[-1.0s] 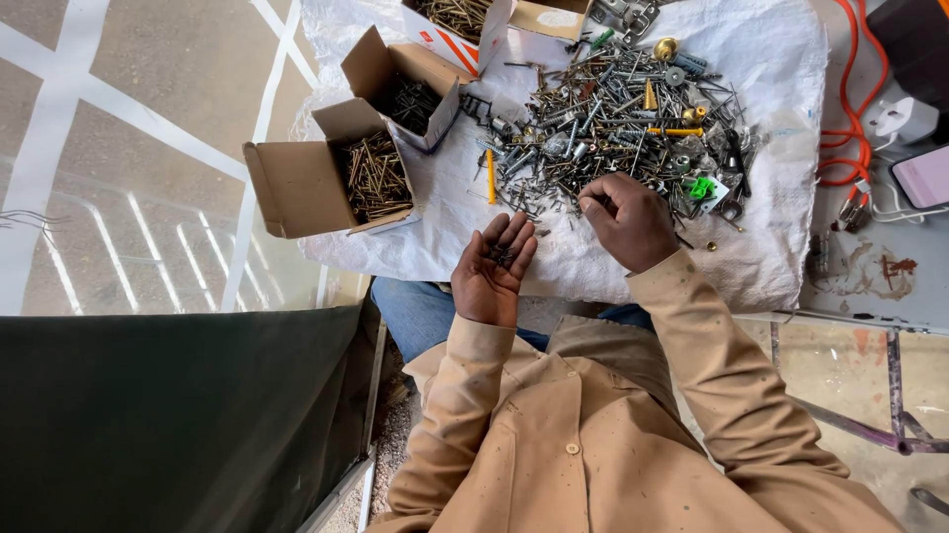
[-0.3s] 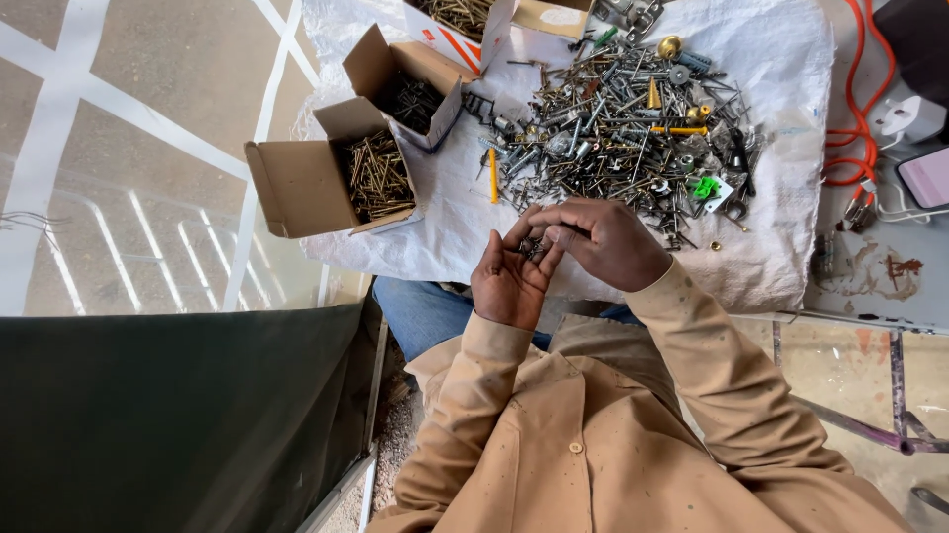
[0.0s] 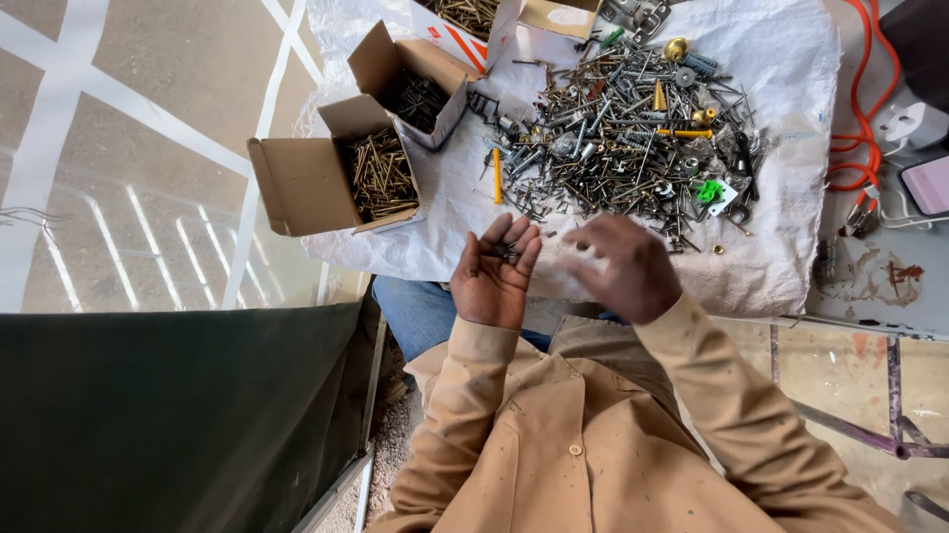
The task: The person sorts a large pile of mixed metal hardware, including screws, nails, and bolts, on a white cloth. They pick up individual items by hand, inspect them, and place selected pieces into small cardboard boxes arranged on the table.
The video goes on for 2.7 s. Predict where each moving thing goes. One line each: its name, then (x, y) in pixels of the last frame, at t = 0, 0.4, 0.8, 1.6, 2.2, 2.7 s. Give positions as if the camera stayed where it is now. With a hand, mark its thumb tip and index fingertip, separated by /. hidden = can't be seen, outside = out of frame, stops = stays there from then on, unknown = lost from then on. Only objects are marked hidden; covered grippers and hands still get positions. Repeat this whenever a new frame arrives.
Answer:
right hand: (560, 260)/(564, 241) (565, 276)/(569, 284) (573, 259)/(578, 258) (580, 240)/(581, 227) (585, 231)/(593, 230) (535, 230)/(519, 229)

